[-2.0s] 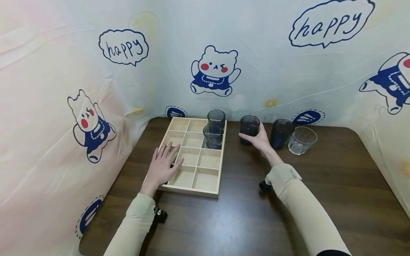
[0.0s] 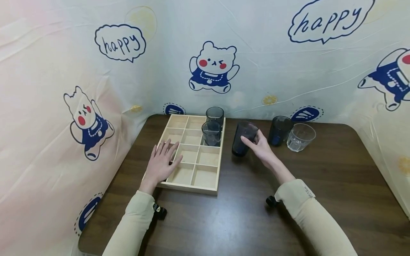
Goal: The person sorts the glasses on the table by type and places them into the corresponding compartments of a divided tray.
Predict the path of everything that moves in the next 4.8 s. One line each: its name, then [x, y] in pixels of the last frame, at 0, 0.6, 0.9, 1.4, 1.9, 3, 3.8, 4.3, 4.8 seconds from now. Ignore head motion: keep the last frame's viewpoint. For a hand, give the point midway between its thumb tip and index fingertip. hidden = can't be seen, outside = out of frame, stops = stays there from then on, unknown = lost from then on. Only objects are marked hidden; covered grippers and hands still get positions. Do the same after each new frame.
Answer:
dark gray glass tumbler: [243, 139] [239, 142] [235, 146] [223, 147] [212, 147] [206, 146] [207, 149] stops
right hand: [240, 131] [235, 134] [230, 136] [218, 138] [206, 139] [199, 142] [201, 147] stops

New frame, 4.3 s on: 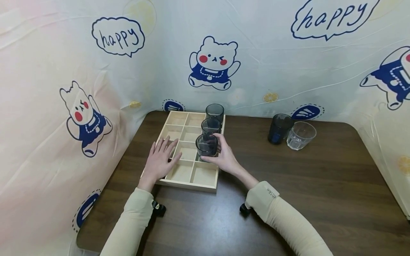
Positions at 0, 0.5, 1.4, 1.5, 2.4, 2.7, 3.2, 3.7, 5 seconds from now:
right hand: [201, 146] [200, 148] [200, 148] [201, 147] [223, 151] [233, 149] [255, 145] [271, 134] [274, 118]

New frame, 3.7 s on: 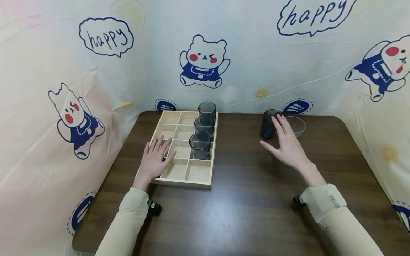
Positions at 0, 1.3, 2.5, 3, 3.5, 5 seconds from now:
dark gray glass tumbler: [270, 124] [270, 124] [273, 120] [267, 117] [260, 123] [230, 153]
right hand: [261, 130] [265, 114] [266, 118] [261, 115] [256, 116] [226, 143]

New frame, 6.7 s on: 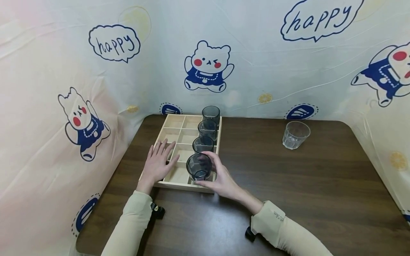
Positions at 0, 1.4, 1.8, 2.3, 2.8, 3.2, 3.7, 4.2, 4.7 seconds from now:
right hand: [193, 168] [193, 169] [193, 169] [194, 168] [213, 165] [239, 162] [266, 158] [291, 156] [303, 149]

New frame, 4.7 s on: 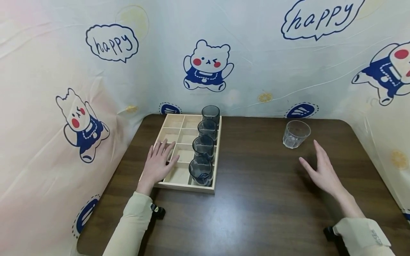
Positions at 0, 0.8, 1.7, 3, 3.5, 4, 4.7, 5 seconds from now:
clear faceted glass: [296, 134] [295, 134] [294, 135] [264, 134] [254, 129] [241, 122] [229, 112] [218, 111]
right hand: [303, 149] [295, 135] [289, 132] [261, 127] [250, 121] [239, 113] [224, 104] [214, 104]

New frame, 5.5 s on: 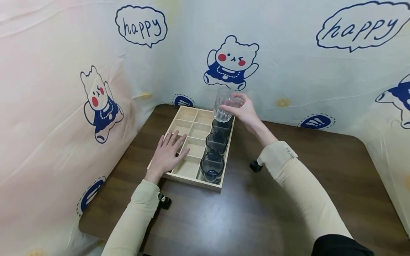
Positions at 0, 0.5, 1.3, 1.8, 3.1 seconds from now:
clear faceted glass: [225, 105] [218, 103] [206, 109] [203, 111] [204, 114]
right hand: [221, 100] [213, 95] [201, 105] [196, 107] [198, 112]

